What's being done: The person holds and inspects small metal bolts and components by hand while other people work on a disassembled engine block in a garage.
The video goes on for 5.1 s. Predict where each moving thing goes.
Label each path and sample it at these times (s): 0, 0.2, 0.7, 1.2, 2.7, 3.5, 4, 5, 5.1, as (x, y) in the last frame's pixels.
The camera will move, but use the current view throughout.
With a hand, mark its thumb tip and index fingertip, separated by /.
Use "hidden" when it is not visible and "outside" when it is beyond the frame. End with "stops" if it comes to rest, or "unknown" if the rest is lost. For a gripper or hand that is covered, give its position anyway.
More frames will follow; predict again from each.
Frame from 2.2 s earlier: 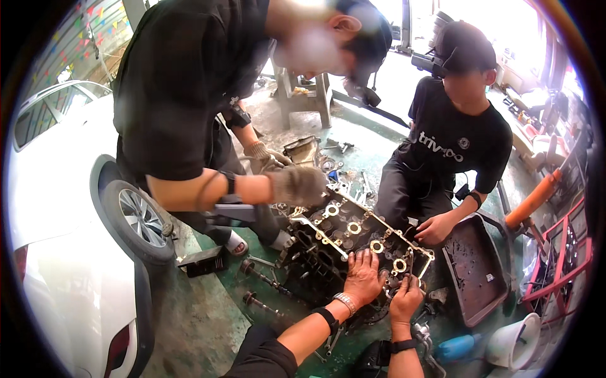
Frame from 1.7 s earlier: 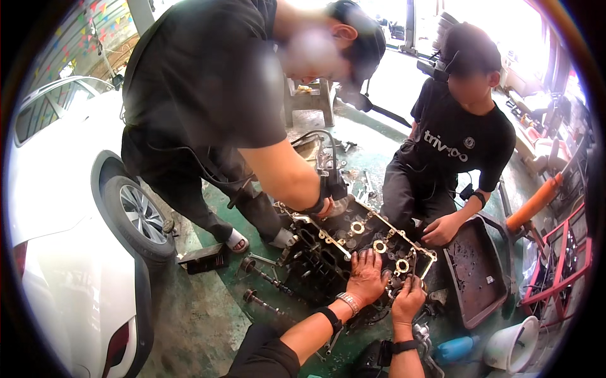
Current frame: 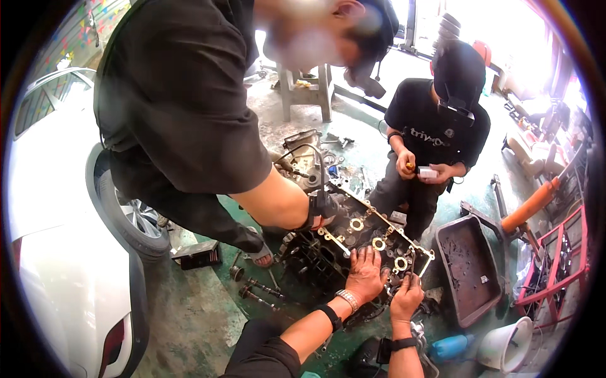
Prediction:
metal wrench: (413, 266) (412, 266) (413, 267) (420, 270) (360, 312) (365, 314) (362, 309) (366, 312) (368, 309)
right hand: (410, 273)/(407, 273) (408, 273)/(407, 272) (409, 273)/(407, 272) (414, 273)/(409, 272) (361, 318)/(359, 319) (363, 317)/(358, 316) (358, 312)/(352, 306) (363, 312)/(353, 310) (364, 311)/(353, 308)

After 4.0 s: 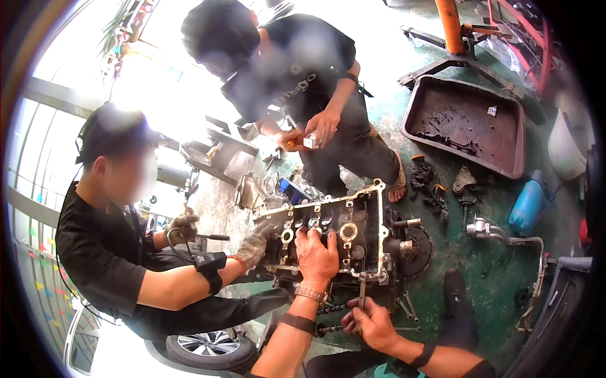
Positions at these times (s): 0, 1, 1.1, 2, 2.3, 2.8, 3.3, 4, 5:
metal wrench: (362, 299) (366, 299) (366, 295) (367, 302) (370, 303) (370, 297) (370, 298) (371, 296) (372, 290)
right hand: (356, 306)/(349, 303) (359, 303)/(351, 307) (361, 301)/(351, 305) (360, 299)/(348, 311) (360, 301)/(347, 311) (363, 297)/(348, 308) (365, 295)/(349, 305) (365, 294)/(351, 305) (376, 286)/(368, 295)

